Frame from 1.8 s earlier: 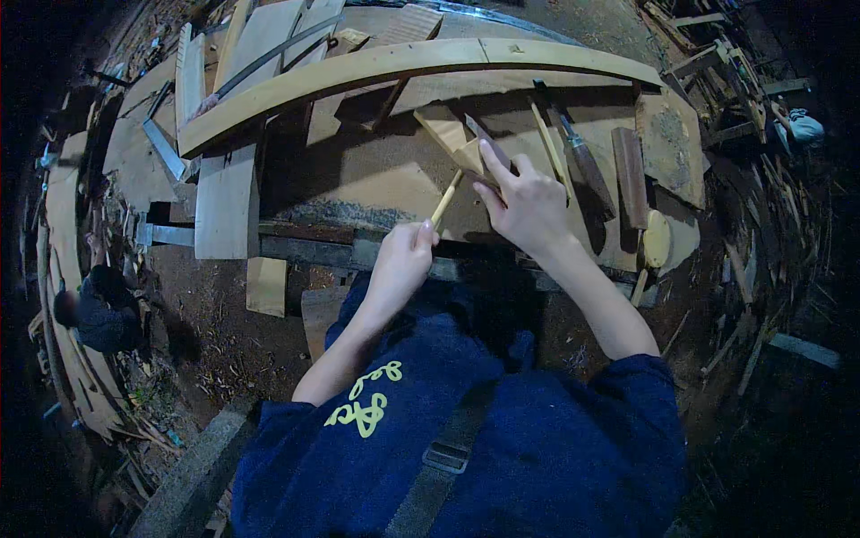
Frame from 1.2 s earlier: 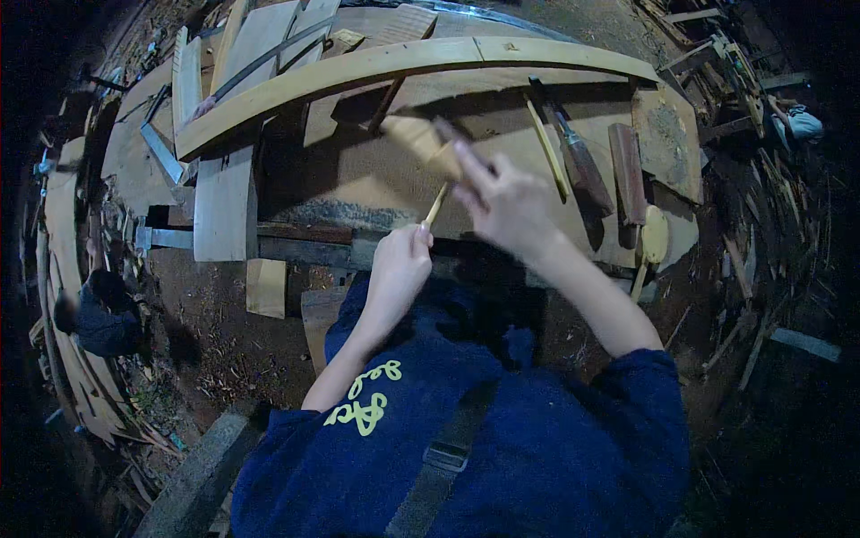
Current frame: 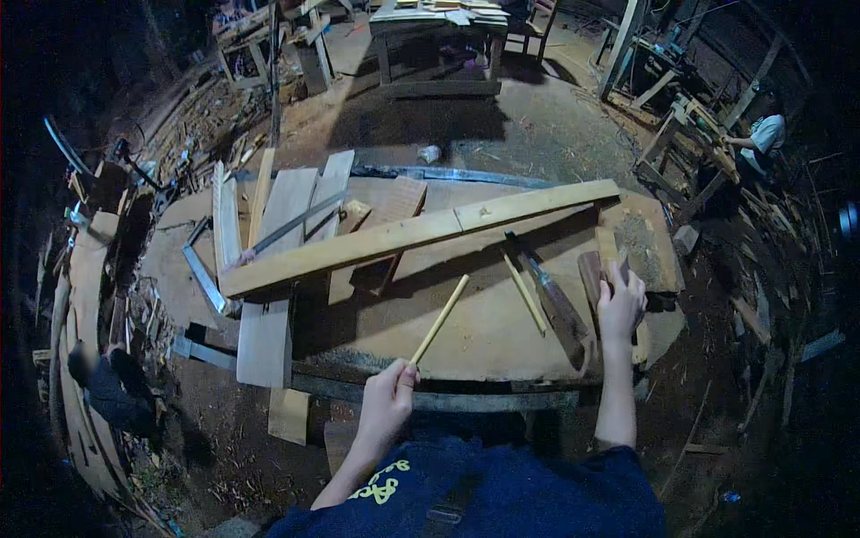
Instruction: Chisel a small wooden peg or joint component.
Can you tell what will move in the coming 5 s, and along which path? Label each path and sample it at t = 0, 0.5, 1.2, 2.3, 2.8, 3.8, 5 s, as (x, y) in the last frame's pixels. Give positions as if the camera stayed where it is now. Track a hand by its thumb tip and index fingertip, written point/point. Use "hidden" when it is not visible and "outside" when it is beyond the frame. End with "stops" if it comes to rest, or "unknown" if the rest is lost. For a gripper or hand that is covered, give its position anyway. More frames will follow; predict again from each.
thin wooden peg: (438, 323) (479, 335) (486, 334) (416, 316) (410, 317) (367, 340) (411, 327)
wooden hand plane: (611, 269) (616, 287) stops
wooden-handled chisel: (550, 292) (550, 292) (550, 292) (550, 292) (570, 280) (516, 316) (469, 284)
left hand: (412, 366)/(413, 379) (455, 376)/(451, 386) (457, 375)/(452, 379) (392, 308)/(393, 303) (385, 308)/(384, 305) (320, 331)/(326, 329) (401, 315)/(384, 332)
right hand: (607, 279)/(619, 258) (489, 318)/(483, 328) (471, 335)/(468, 352) (573, 326)/(582, 319) (601, 300)/(610, 297) (555, 277)/(552, 289) (434, 262)/(438, 279)

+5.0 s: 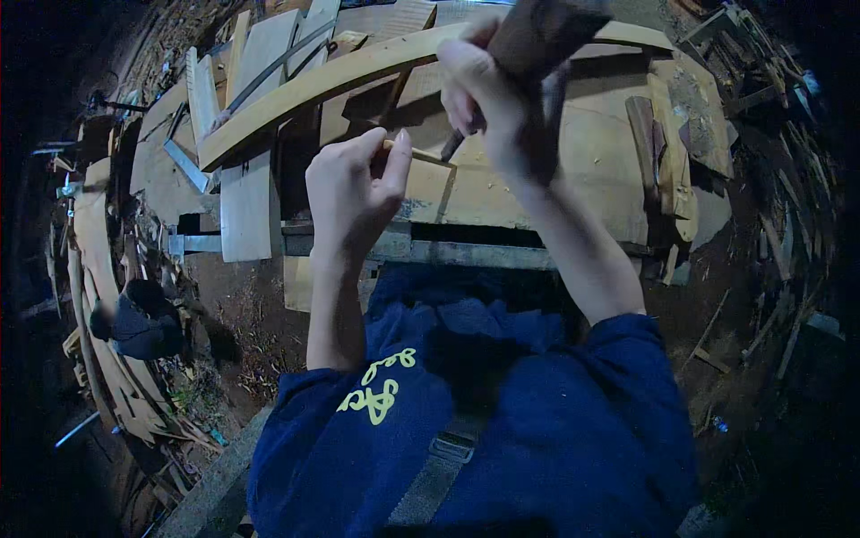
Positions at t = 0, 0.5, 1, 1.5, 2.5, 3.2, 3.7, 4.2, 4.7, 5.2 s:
wooden-handled chisel: (500, 83) (523, 72) (523, 74) (516, 48) (523, 96) (463, 56) (448, 76) (468, 41) (474, 44) (489, 55)
left hand: (403, 139)/(383, 165) (411, 130)/(391, 158) (382, 134)/(368, 164) (411, 143)/(391, 167) (433, 126)/(419, 134) (416, 135)/(410, 142) (409, 136)/(405, 145) (409, 125)/(404, 136) (418, 123)/(414, 132) (412, 121)/(411, 128)
right hand: (443, 35)/(451, 65) (428, 86)/(447, 87) (488, 24)/(483, 49) (462, 18)/(470, 34) outside/(538, 23) (390, 20)/(421, 3) (376, 20)/outside outside (404, 20)/(427, 22) (412, 34)/(424, 12)

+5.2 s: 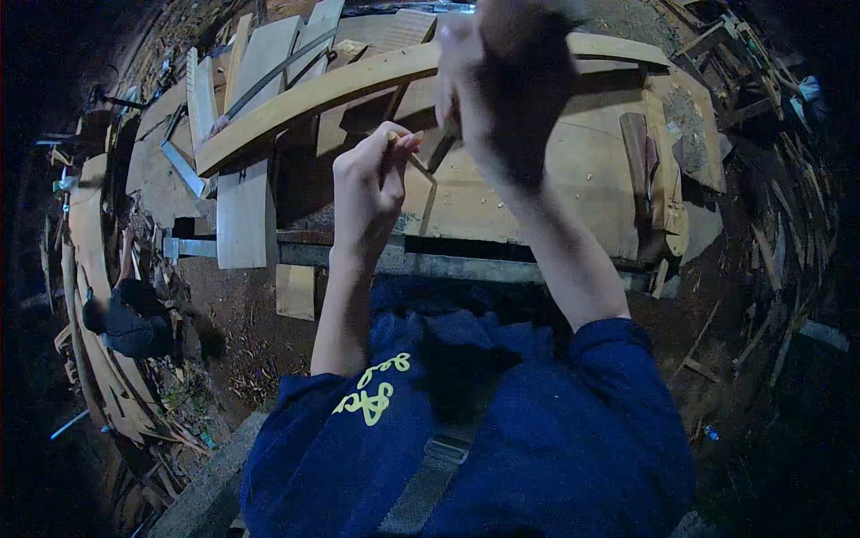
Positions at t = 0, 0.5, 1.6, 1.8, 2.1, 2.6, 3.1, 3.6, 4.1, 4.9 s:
thin wooden peg: (415, 161) (420, 159) (406, 167) (400, 164) (409, 166) (404, 165) (403, 167) (403, 168) (407, 168) (398, 169)
wooden-handled chisel: (486, 74) (474, 101) (481, 85) (483, 82) (454, 67) (482, 71) (455, 99) (466, 80) (459, 103) (468, 96)
left hand: (409, 136)/(408, 144) (418, 134)/(413, 141) (392, 151)/(397, 151) (380, 156)/(387, 148) (386, 164)/(393, 148) (386, 155)/(391, 148) (384, 153)/(389, 153) (384, 153)/(389, 154) (389, 154)/(394, 154) (380, 151)/(382, 162)
right hand: (413, 54)/(425, 30) (428, 67)/(443, 68) (424, 25)/(450, 21) (430, 15)/(458, 4) (385, 18)/outside (420, 31)/(441, 44) (404, 62)/(422, 71) (397, 49)/(425, 66) (412, 62)/(427, 71) (401, 71)/(420, 73)

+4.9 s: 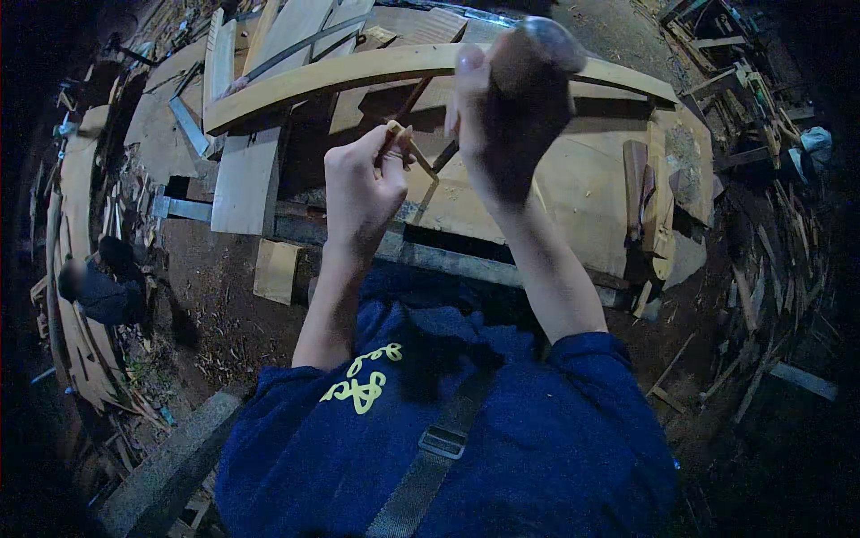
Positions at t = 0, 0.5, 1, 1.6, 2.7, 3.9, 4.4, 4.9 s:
thin wooden peg: (417, 155) (413, 151) (423, 154) (419, 155) (414, 164) (405, 162) (413, 167) (422, 171)
wooden-handled chisel: (508, 94) (475, 108) (495, 94) (500, 106) (496, 104) (509, 109) (459, 118) (481, 142)
left hand: (403, 134)/(402, 145) (407, 134)/(403, 143) (413, 133)/(402, 145) (414, 136)/(403, 147) (405, 146)/(396, 155) (394, 147)/(391, 155) (425, 154)/(404, 160) (410, 152)/(398, 159)
right hand: (454, 58)/(467, 65) (423, 76)/(437, 59) (436, 59)/(452, 53) (442, 77)/(456, 78) (450, 64)/(463, 73) (450, 81)/(463, 90) (400, 116)/(414, 82) (436, 116)/(454, 121)

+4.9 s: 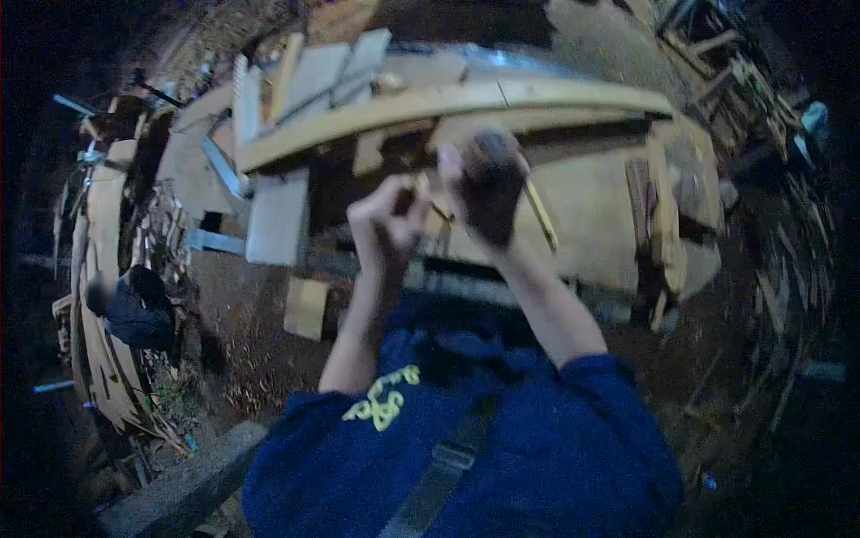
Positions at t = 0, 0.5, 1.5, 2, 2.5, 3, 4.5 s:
thin wooden peg: (435, 203) (412, 203) (457, 197) (455, 198) (454, 197) (465, 204) (478, 229)
wooden-handled chisel: (481, 172) (568, 207) (605, 225) (600, 227) (602, 232) (604, 231) (553, 303)
left hand: (423, 187)/(414, 193) (401, 187)/(404, 194) (443, 189)/(435, 182) (442, 191)/(421, 208) (440, 189)/(432, 190) (464, 190)/(471, 208) (474, 255)/(489, 274)
right hand: (440, 153)/(457, 156) (595, 177)/(602, 183) (612, 194)/(624, 202) (622, 198)/(625, 202) (624, 200)/(626, 205) (625, 200)/(632, 205) (522, 286)/(541, 280)

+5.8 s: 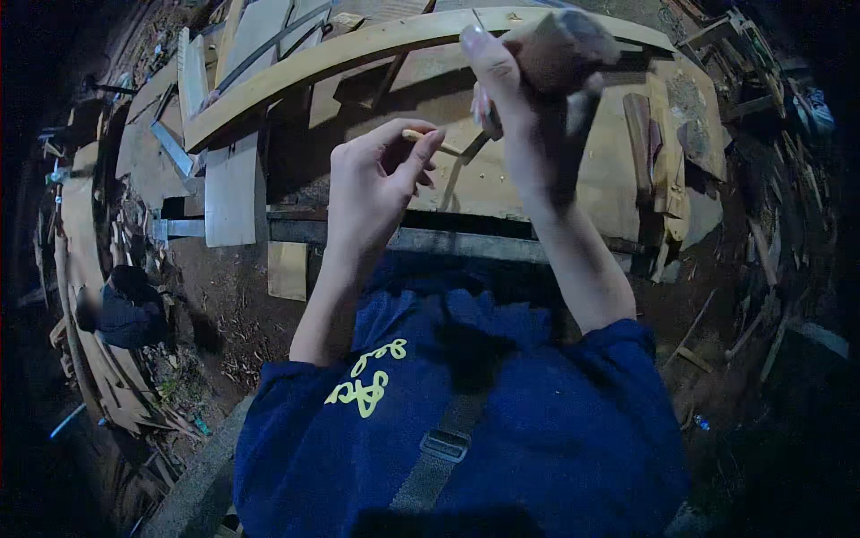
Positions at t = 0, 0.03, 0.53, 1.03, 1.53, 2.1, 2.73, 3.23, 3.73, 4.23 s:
wooden-handled chisel: (527, 87) (526, 87) (562, 77) (546, 67) (520, 68) (527, 62) (544, 69) (522, 84) (536, 66) (534, 89)
left hand: (436, 137)/(438, 137) (437, 136)/(437, 136) (432, 126)/(425, 132) (442, 122)/(432, 128) (445, 123)/(436, 129) (447, 126)/(436, 130) (451, 128)/(441, 133) (451, 126)/(440, 134) (453, 134)/(445, 138) (446, 130)/(441, 135)
right hand: (476, 37)/(487, 66) (477, 37)/(487, 65) (521, 6)/(534, 16) (494, 6)/(516, 28) (459, 50)/(468, 54) (471, 22)/(484, 60) (485, 26)/(503, 55) (475, 33)/(491, 67) (479, 39)/(491, 61) (488, 42)/(506, 75)

